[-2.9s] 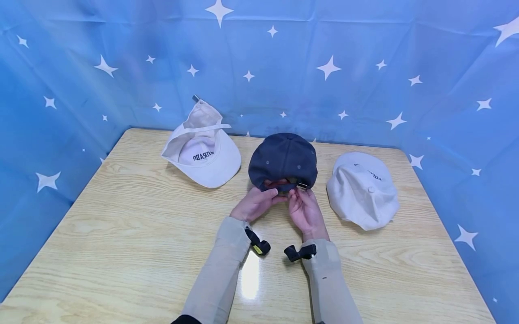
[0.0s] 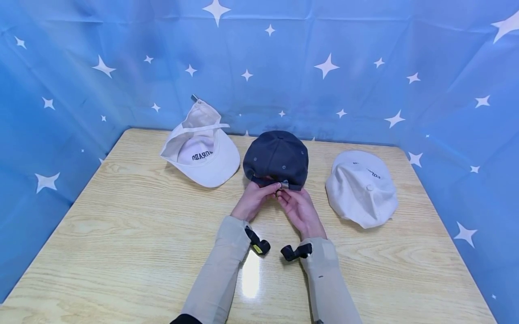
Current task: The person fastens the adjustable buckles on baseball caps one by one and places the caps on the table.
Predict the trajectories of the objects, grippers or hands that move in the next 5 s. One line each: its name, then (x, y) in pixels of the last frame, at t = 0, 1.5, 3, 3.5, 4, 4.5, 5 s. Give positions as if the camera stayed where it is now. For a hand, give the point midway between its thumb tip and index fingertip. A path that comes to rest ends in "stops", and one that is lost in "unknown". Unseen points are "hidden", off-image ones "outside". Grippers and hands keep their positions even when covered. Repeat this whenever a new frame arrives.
right hand: (291, 187) (297, 184) (302, 187) (299, 186) (294, 185) (289, 186) (287, 188)

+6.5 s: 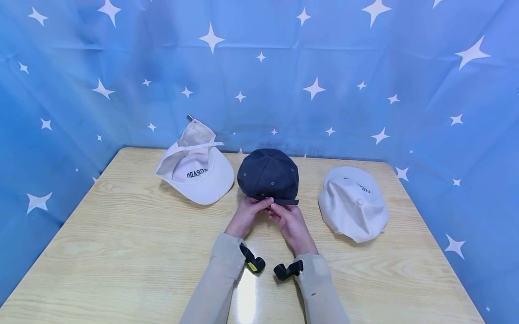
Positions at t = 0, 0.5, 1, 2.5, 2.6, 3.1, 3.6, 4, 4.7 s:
navy baseball cap: (268, 175) (267, 176) (266, 175) (265, 174) (264, 173) (260, 182) (268, 185) (268, 194) (254, 195)
left hand: (279, 200) (279, 201) (278, 201) (258, 185) (254, 183) (244, 181) (238, 183) (236, 195) (180, 193)
right hand: (279, 203) (279, 203) (279, 204) (303, 191) (303, 192) (299, 191) (299, 188) (296, 186) (284, 183)

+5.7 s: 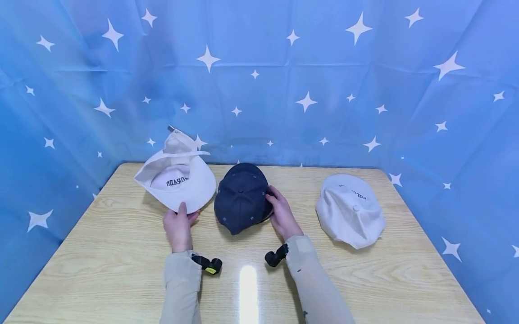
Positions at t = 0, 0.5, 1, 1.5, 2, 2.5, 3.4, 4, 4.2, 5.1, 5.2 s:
navy baseball cap: (242, 198) (237, 197) (233, 197) (218, 190) stops
white baseball cap with black lettering: (176, 175) (160, 169) (174, 155) (209, 151) (269, 158) (279, 173) (274, 175) (278, 176) (279, 178) (284, 198) (284, 198)
left hand: (190, 203) (175, 201) (186, 194) (211, 188) (260, 192) (269, 203) (261, 203) (257, 199) (256, 198) (257, 203) (257, 204)
right hand: (274, 190) (268, 190) (262, 193) (278, 195) (301, 206) (307, 207) (306, 205) (303, 206) (303, 206) (308, 184) (308, 185)

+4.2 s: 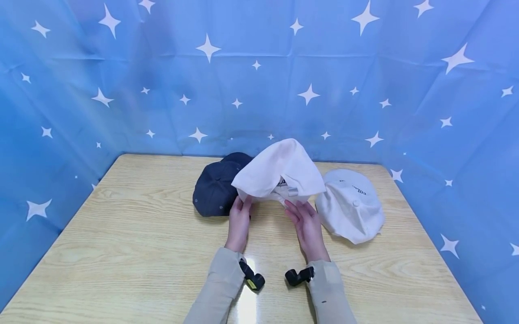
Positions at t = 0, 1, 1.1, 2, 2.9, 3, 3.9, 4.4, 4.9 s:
white baseball cap with black lettering: (279, 173) (283, 193) (283, 193) (283, 196) (281, 196) (281, 195) (272, 191) (275, 191) (276, 192)
left hand: (256, 192) (256, 197) (256, 198) (248, 193) (249, 190) (251, 190) (253, 194) (268, 203) (268, 205)
right hand: (302, 201) (308, 180) (308, 180) (315, 196) (312, 191) (312, 193) (315, 203) stops

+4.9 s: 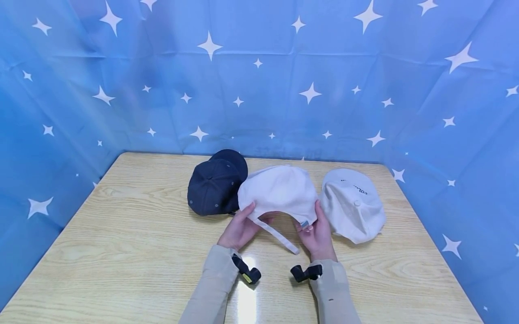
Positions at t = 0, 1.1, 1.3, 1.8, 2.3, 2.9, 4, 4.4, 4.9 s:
left hand: (268, 204) (288, 230) (285, 226) (270, 207) (268, 205) (269, 205) (281, 211) stops
right hand: (319, 202) (303, 210) (303, 209) (303, 210) (304, 209) (301, 211) (297, 209) (293, 213) (293, 211)

